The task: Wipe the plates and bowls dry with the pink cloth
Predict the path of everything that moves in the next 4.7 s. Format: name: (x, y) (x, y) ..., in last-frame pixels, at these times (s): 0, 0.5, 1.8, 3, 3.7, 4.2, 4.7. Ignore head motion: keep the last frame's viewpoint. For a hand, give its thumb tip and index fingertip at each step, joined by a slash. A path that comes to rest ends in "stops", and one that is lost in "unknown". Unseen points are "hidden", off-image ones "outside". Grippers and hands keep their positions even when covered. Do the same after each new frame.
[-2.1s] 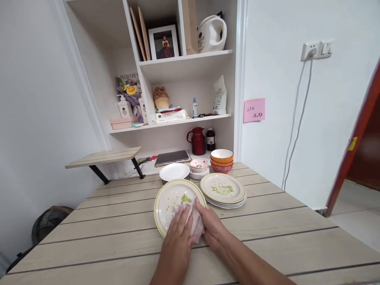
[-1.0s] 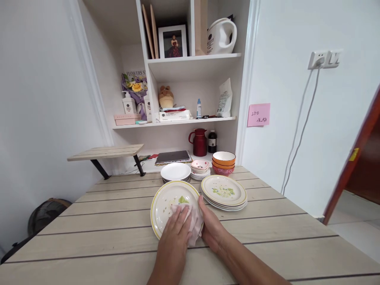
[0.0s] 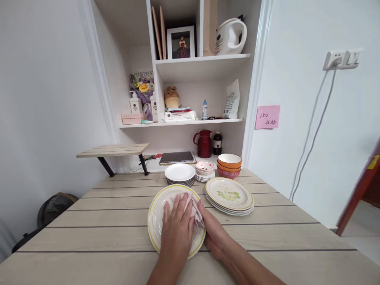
yellow-rimmed floral plate: (176, 221) (179, 219) (183, 216) (182, 215) (180, 213) (177, 222) (186, 208)
pink cloth: (189, 211) (171, 207) (187, 217) (192, 217) (174, 201) (186, 192) (183, 207)
left hand: (187, 217)/(194, 202) (172, 213)/(174, 199) (182, 228)/(191, 209) (186, 230)/(198, 212) (173, 210)/(173, 194) (183, 200)/(188, 183) (180, 219)/(180, 197)
right hand: (198, 199)/(183, 201) (198, 199)/(185, 201) (203, 197)/(189, 198) (203, 196)/(188, 199) (201, 197)/(185, 198) (197, 198)/(185, 197) (206, 194)/(193, 193)

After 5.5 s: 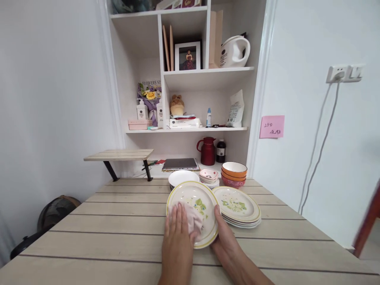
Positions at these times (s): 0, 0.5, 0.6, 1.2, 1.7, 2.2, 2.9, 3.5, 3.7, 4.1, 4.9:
yellow-rimmed floral plate: (192, 215) (192, 215) (194, 214) (192, 217) (191, 213) (187, 225) (188, 224) (194, 216) (187, 221) (190, 222) (189, 224)
pink cloth: (189, 220) (181, 204) (185, 213) (183, 204) (174, 209) (169, 208) (192, 211) (180, 212) (196, 230) (184, 200) (178, 204)
left hand: (184, 231)/(185, 208) (184, 214)/(180, 196) (185, 224)/(182, 204) (184, 213)/(181, 195) (176, 213)/(159, 198) (172, 211)/(166, 194) (185, 217)/(197, 208) (174, 219)/(180, 198) (185, 238)/(193, 214) (181, 206)/(179, 188) (178, 207)/(174, 191)
right hand: (215, 204)/(200, 202) (213, 204)/(200, 203) (215, 204)/(203, 202) (212, 206)/(197, 205) (211, 206)/(196, 204) (205, 207)/(188, 208) (204, 208)/(191, 209) (209, 205)/(195, 203) (206, 207)/(189, 208) stops

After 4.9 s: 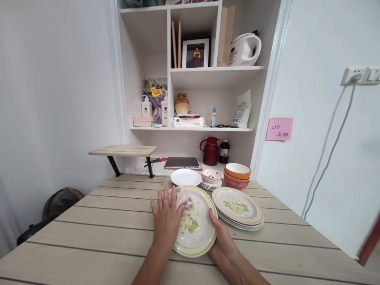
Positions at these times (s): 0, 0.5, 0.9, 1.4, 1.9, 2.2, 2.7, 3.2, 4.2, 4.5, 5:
yellow-rimmed floral plate: (191, 221) (192, 218) (182, 232) (195, 214) (190, 221) (195, 213) (193, 218) (193, 216) (190, 219) (194, 216) (188, 222)
pink cloth: (180, 201) (186, 204) (196, 203) (191, 217) (187, 201) (194, 227) (189, 197) (202, 222) (204, 209) (186, 201) (201, 208)
left hand: (180, 204)/(176, 187) (180, 219)/(190, 204) (184, 215)/(199, 199) (178, 232)/(191, 213) (179, 209)/(184, 195) (183, 241)/(192, 219) (185, 207)/(188, 190) (192, 235)/(201, 213) (200, 216)/(203, 200) (184, 212)/(186, 195) (197, 219)/(201, 200)
right hand: (207, 206)/(192, 205) (211, 204)/(193, 203) (203, 208)/(185, 210) (216, 202)/(197, 201) (208, 205)/(192, 204) (216, 203)/(199, 201) (211, 203)/(196, 200) (213, 203)/(195, 204) (211, 205)/(196, 201) (214, 203)/(198, 200) (210, 205)/(192, 203)

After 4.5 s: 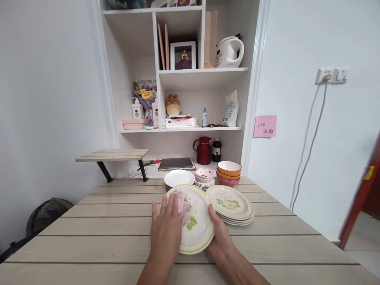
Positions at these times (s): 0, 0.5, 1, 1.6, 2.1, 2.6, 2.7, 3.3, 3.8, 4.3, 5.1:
yellow-rimmed floral plate: (188, 219) (181, 225) (189, 220) (186, 228) (191, 233) (186, 230) stops
pink cloth: (179, 204) (195, 210) (191, 209) (184, 219) (173, 208) (197, 228) (194, 233) (199, 223) (175, 212) (198, 244) (205, 235)
left hand: (177, 215)/(178, 198) (190, 221)/(193, 202) (170, 208)/(170, 204) (174, 218)/(187, 214) (168, 214)/(188, 214) (166, 214)/(191, 216) (165, 214)/(190, 215) (166, 214)/(190, 216) (167, 216)/(185, 214) (167, 216)/(190, 217) (169, 217)/(188, 216)
right hand: (206, 204)/(191, 202) (202, 206)/(185, 205) (207, 203)/(191, 203) (192, 220)/(191, 206) (180, 223)/(168, 215) (206, 244)/(192, 238) (197, 252)/(187, 249) (208, 235)/(192, 227) (178, 222)/(170, 216) (201, 258)/(190, 249) (213, 250)/(194, 236)

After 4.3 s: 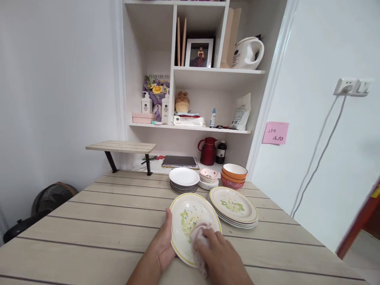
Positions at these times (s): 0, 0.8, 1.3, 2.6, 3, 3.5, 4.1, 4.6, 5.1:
pink cloth: (201, 240) (208, 232) (187, 204) (186, 236) (195, 206) (181, 225) (209, 238) (185, 202) (184, 235)
left hand: (172, 210)/(194, 214) (174, 211)/(191, 213) (171, 210)/(189, 209) (170, 211)/(191, 212) (169, 211)/(189, 209) (168, 210)/(188, 210) (168, 211)/(191, 212) (167, 211)/(187, 209) (169, 210)/(190, 211)
right hand: (203, 254)/(192, 245) (215, 248)/(197, 233) (193, 216)/(182, 209) (192, 254)/(180, 240) (198, 216)/(186, 207) (182, 243)/(174, 230) (215, 257)/(199, 239) (190, 216)/(178, 207) (187, 255)/(174, 241)

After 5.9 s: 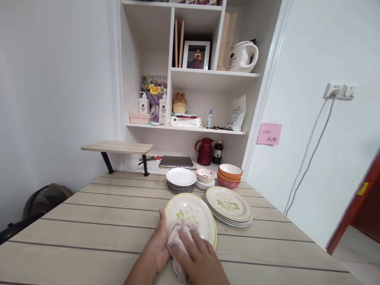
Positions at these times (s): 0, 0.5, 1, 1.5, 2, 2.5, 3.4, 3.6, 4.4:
pink cloth: (180, 237) (195, 212) (176, 218) (203, 225) (178, 202) (192, 239) (190, 200) (202, 222) (202, 215)
left hand: (166, 210)/(187, 212) (167, 210)/(187, 210) (165, 209)/(182, 209) (166, 211)/(187, 214) (164, 209)/(182, 207) (163, 210)/(187, 211) (163, 209)/(181, 206) (164, 211)/(182, 210) (162, 210)/(182, 211)
right hand: (187, 261)/(172, 246) (208, 232)/(188, 215) (181, 237)/(166, 223) (213, 246)/(193, 228) (185, 220)/(170, 207) (198, 269)/(183, 247) (190, 217)/(182, 203) (207, 240)/(193, 222) (207, 231)/(194, 217)

